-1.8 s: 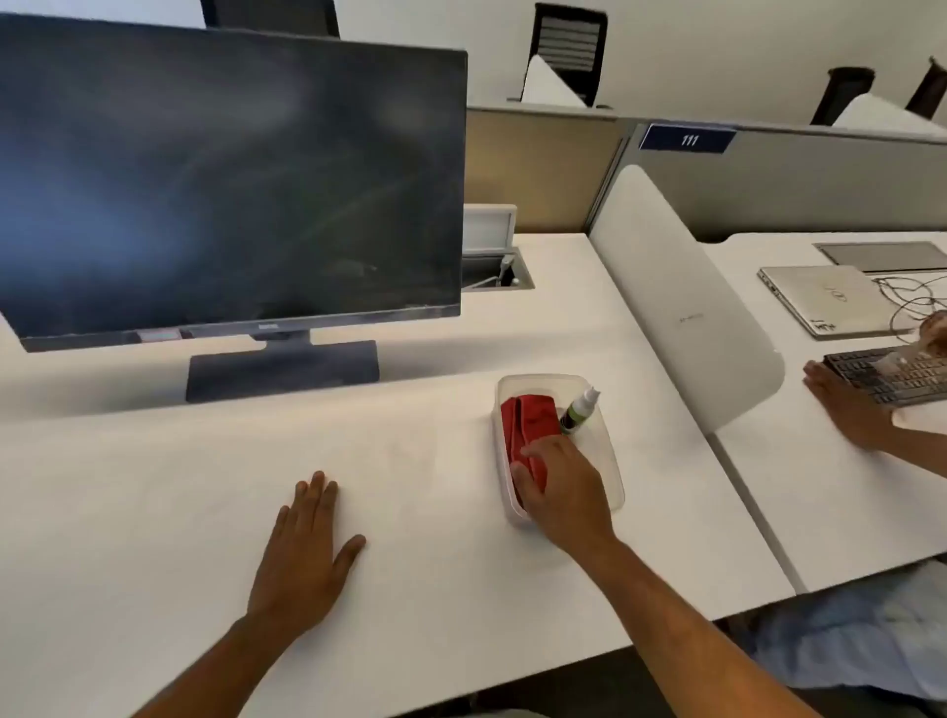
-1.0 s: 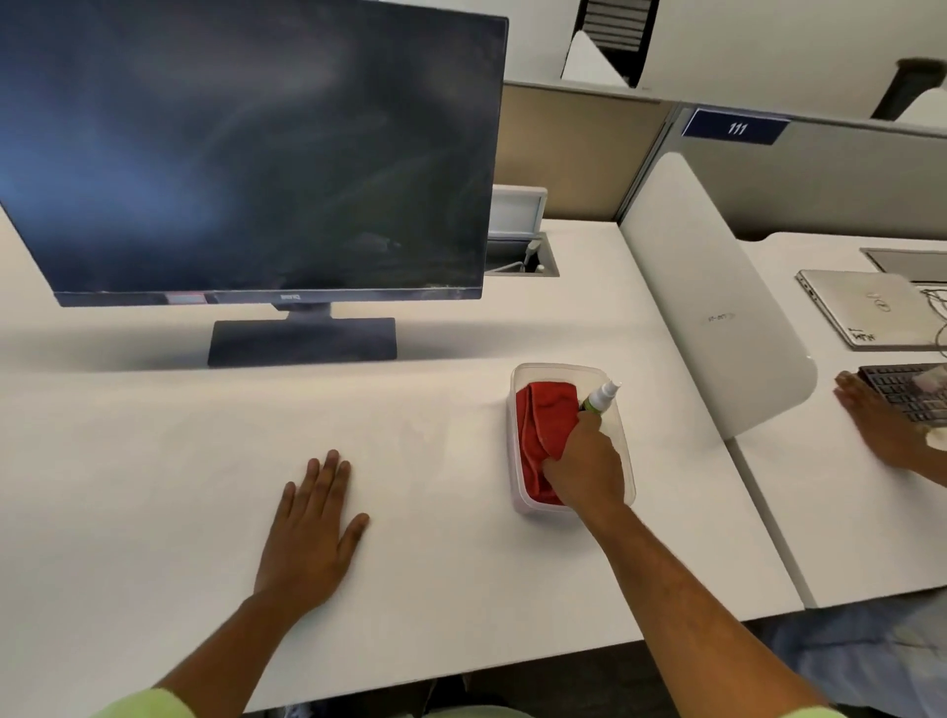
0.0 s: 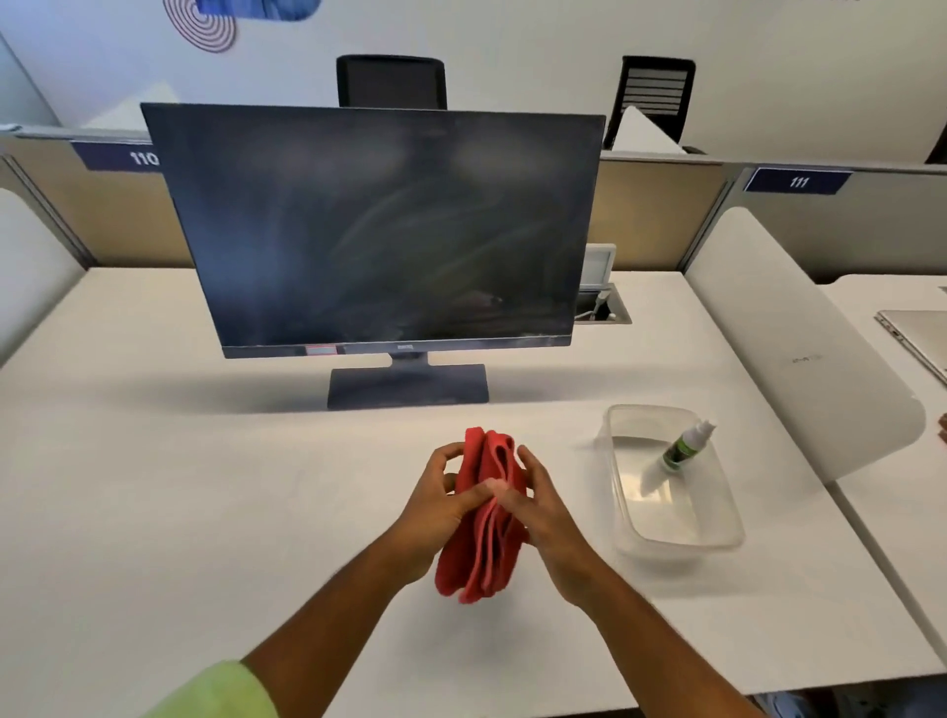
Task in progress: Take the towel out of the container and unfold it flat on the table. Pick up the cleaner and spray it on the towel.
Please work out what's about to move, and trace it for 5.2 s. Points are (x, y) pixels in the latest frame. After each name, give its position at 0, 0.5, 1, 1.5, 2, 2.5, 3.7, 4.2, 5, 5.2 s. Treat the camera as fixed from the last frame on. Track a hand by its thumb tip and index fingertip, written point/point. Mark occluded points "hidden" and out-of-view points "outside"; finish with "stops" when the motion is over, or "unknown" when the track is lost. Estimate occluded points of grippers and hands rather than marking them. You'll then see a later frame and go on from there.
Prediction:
red towel: (481, 515) (474, 519) (465, 548) (459, 547) stops
small white spray bottle with green label: (685, 447) (685, 447) (685, 447) (685, 447) (685, 447) (680, 447) (492, 488) (491, 502) (458, 529) (457, 523)
left hand: (499, 469)/(478, 444) (424, 459)/(428, 451) (451, 534)/(444, 485) (445, 552)/(426, 497) (490, 531)/(469, 476) (490, 535)/(466, 482) (510, 504)/(516, 494) (492, 549)/(482, 530) (409, 589)/(390, 519) (409, 591)/(390, 519)
right hand: (486, 477)/(507, 444) (514, 500)/(508, 492) (485, 519)/(490, 484) (467, 555)/(479, 496) (631, 451)/(636, 435) (694, 426)/(707, 423) (488, 464)/(498, 421) (458, 501)/(475, 441) (455, 544)/(438, 491) (452, 536)/(438, 482)

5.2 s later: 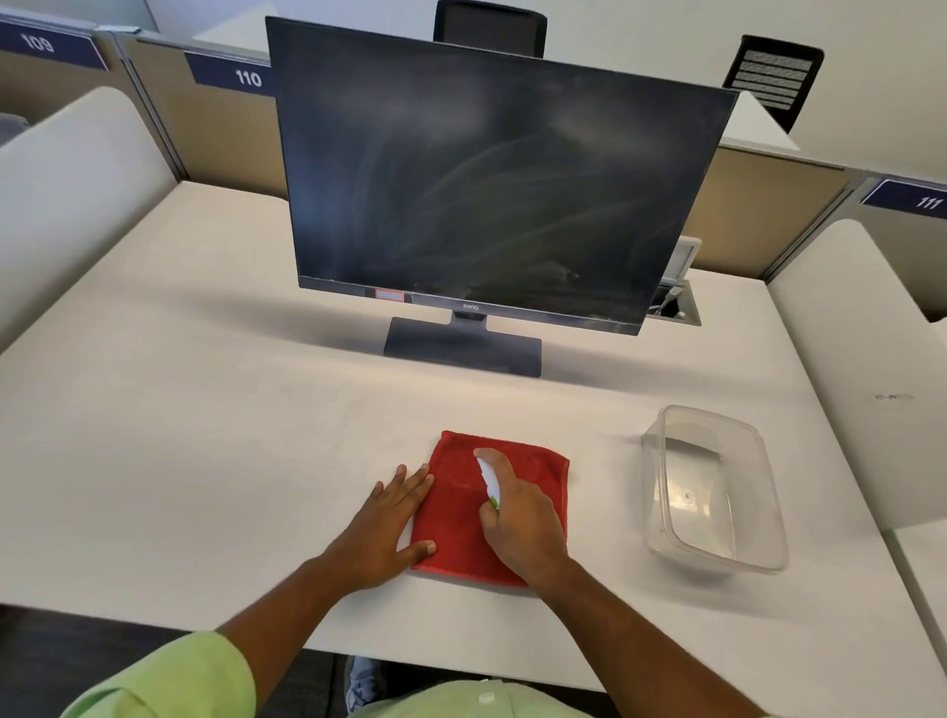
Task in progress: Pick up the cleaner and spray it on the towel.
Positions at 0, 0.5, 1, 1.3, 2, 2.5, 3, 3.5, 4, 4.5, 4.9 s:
small white spray bottle with green label: (491, 487) (489, 486) (481, 496) (481, 502) (499, 553) (561, 547) (546, 500) (580, 493) (574, 549) (521, 573) (607, 520)
right hand: (488, 497)/(483, 444) (485, 493)/(482, 441) (479, 506)/(468, 459) (479, 513)/(464, 465) (499, 571)/(474, 519) (552, 563)/(545, 507) (537, 516)/(534, 461) (575, 508)/(576, 458) (565, 567)/(563, 507) (517, 587)/(508, 532) (589, 516)/(610, 484)

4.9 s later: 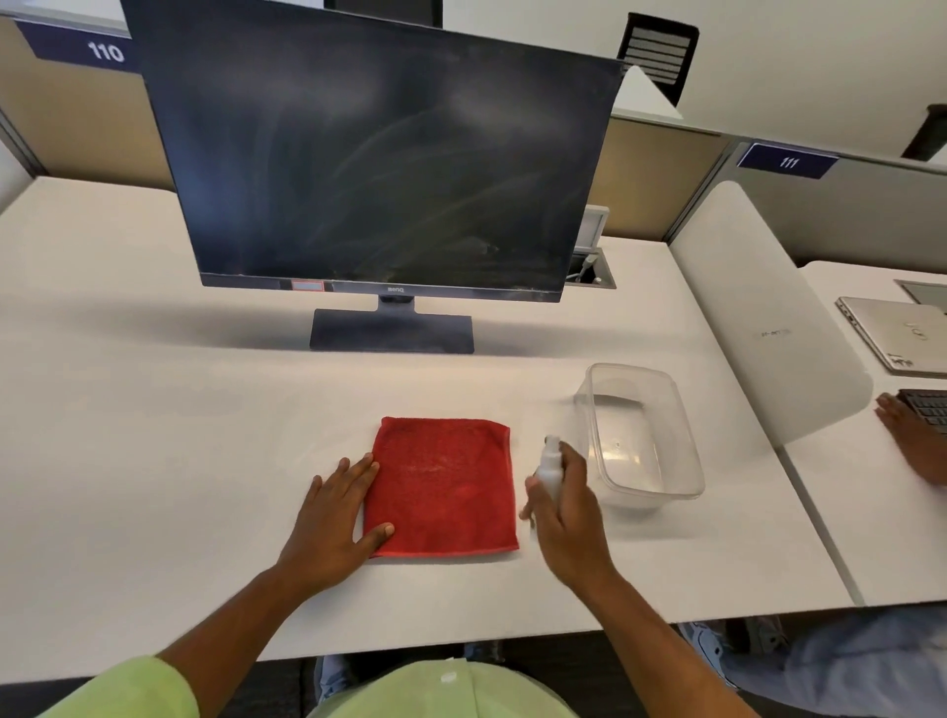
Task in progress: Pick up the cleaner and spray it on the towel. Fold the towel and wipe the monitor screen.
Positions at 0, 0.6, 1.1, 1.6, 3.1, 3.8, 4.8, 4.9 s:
red towel: (442, 487) (442, 487) (449, 487) (446, 476) (350, 432) (423, 341) (574, 199) (588, 172)
small white spray bottle with green label: (547, 477) (606, 393) (537, 402) stops
left hand: (398, 521)/(373, 459) (407, 502)/(385, 455) (411, 492)/(369, 474) (418, 457)/(413, 445) (309, 395)/(299, 369) (430, 388)/(412, 351) (382, 20)/outside outside
right hand: (531, 475)/(546, 443) (596, 388)/(614, 372) (543, 386)/(538, 393) (521, 385)/(565, 355) (421, 392)/(449, 353) (467, 327)/(491, 321) (598, 177)/(590, 159) (615, 150)/(634, 127)

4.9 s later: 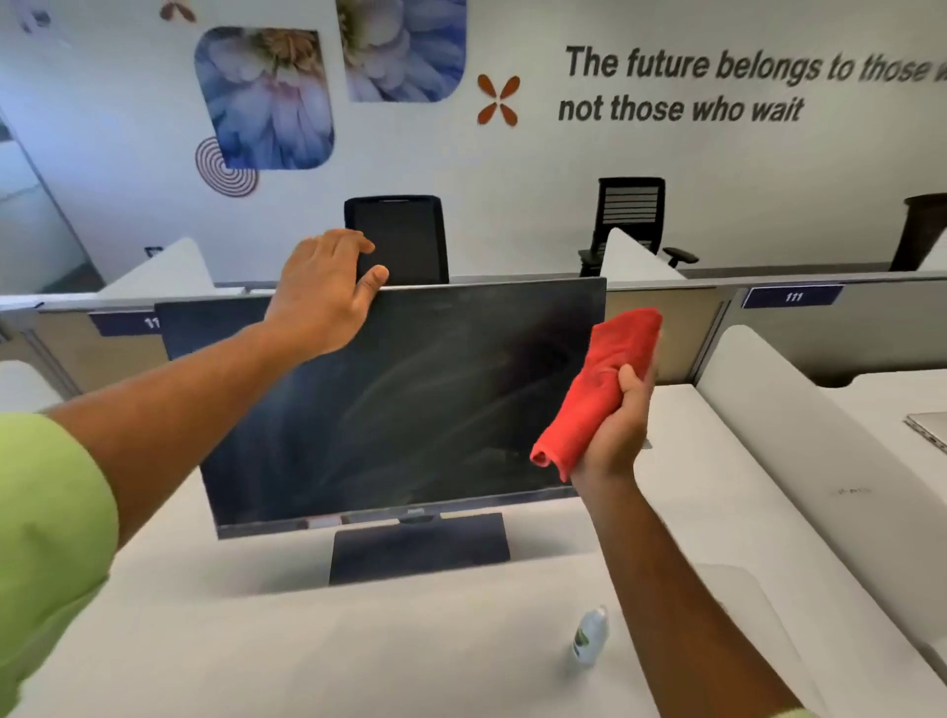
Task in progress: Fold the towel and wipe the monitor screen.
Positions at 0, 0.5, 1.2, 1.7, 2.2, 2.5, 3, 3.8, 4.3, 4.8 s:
red towel: (596, 392) (573, 333) (568, 334) (523, 350) (441, 357) (469, 357) (567, 348) (440, 446) (463, 353) (446, 427)
left hand: (378, 270)/(363, 255) (389, 275)/(381, 309) (392, 272)/(395, 296) (391, 274)/(394, 289) (391, 276)/(391, 291) (391, 276)/(383, 304) (386, 278)/(385, 301) (390, 276)/(375, 311) stops
right hand: (619, 372)/(632, 338) (570, 311)/(606, 278) (545, 317)/(592, 284) (476, 343)/(514, 295) (387, 371)/(410, 315) (438, 358)/(448, 309) (559, 327)/(595, 293) (415, 481)/(383, 453) (446, 362)/(415, 330) (425, 461)/(392, 431)

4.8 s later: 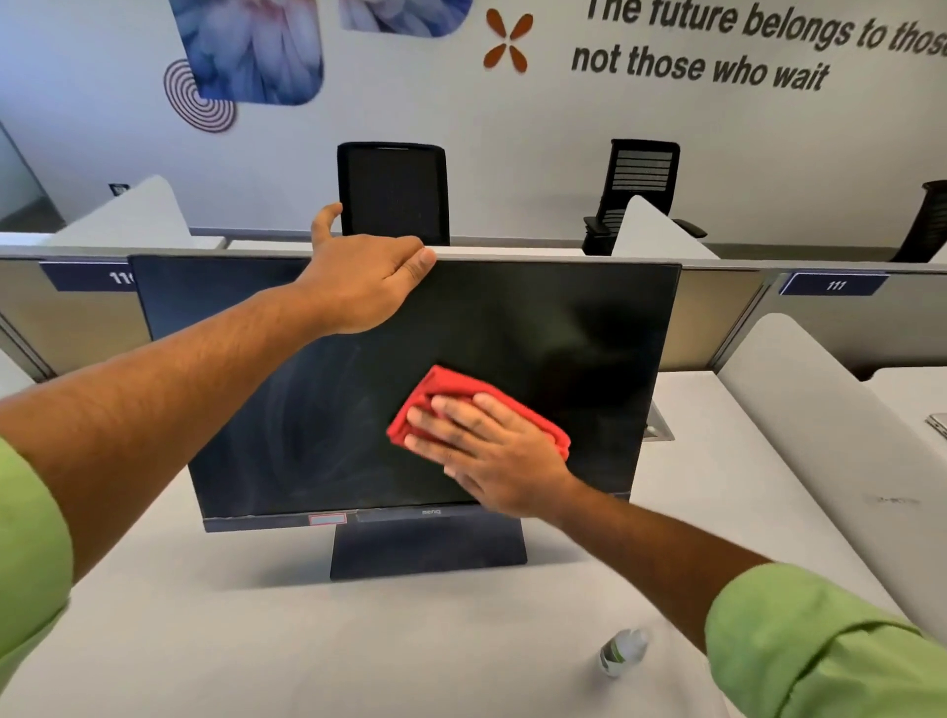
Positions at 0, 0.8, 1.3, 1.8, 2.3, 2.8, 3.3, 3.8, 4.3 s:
red towel: (476, 422) (590, 305) (536, 459) (591, 346) (556, 406) (608, 331) (525, 461) (633, 336) (614, 405)
left hand: (425, 242)/(399, 281) (422, 242)/(398, 282) (431, 254)/(415, 279) (453, 309)/(437, 249) (455, 318)/(435, 251) (453, 315)/(428, 253) stops
right hand: (449, 458)/(415, 425) (574, 302)/(572, 247) (514, 500)/(484, 467) (562, 355)/(560, 301) (531, 447)/(521, 399) (588, 346)/(577, 293) (506, 503)/(474, 468) (603, 347)/(616, 285) (606, 388)/(653, 360)

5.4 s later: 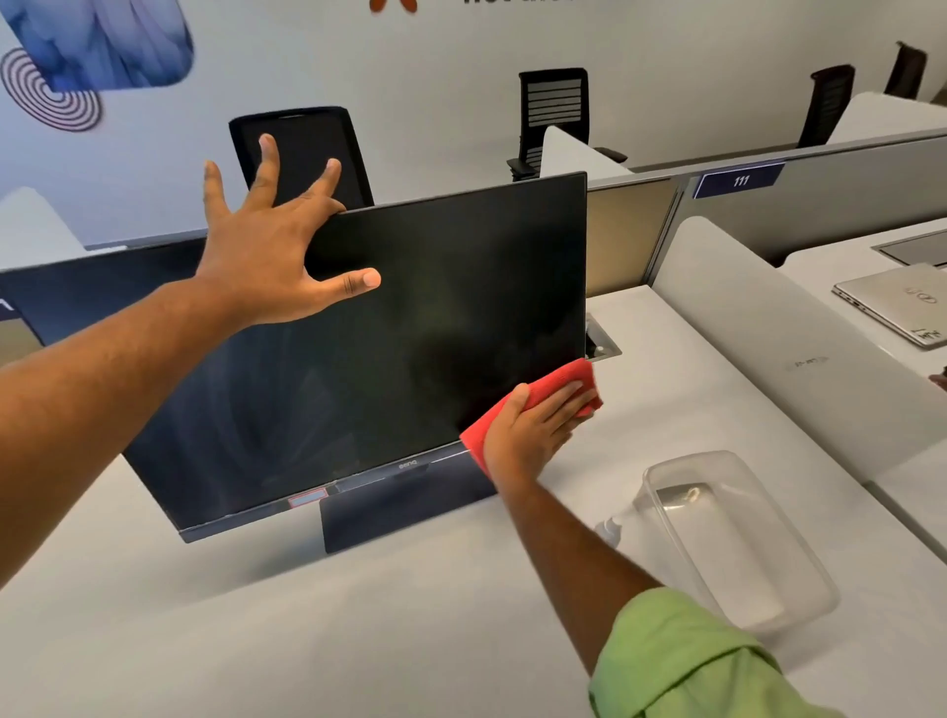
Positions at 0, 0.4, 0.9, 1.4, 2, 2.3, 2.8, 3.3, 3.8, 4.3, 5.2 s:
red towel: (528, 412) (492, 425) (538, 408) (530, 249) (537, 319) (533, 396) (495, 232) (403, 354) (431, 354) (452, 397) (463, 354)
left hand: (376, 268)/(335, 173) (381, 266)/(341, 166) (379, 265)/(342, 168) (380, 277)/(340, 174) (386, 277)/(346, 173) (386, 276)/(345, 171) (379, 259)/(338, 173) (364, 221)/(342, 175) (349, 216)/(340, 182) (356, 216)/(344, 181) (362, 214)/(349, 193)
right hand: (529, 389)/(580, 389) (490, 404)/(536, 407) (547, 387)/(588, 392) (523, 220)/(572, 203) (538, 301)/(582, 287) (542, 377)/(583, 378) (458, 217)/(505, 173) (381, 392)/(357, 348) (432, 377)/(386, 356) (455, 427)/(412, 410) (454, 389)/(425, 359)

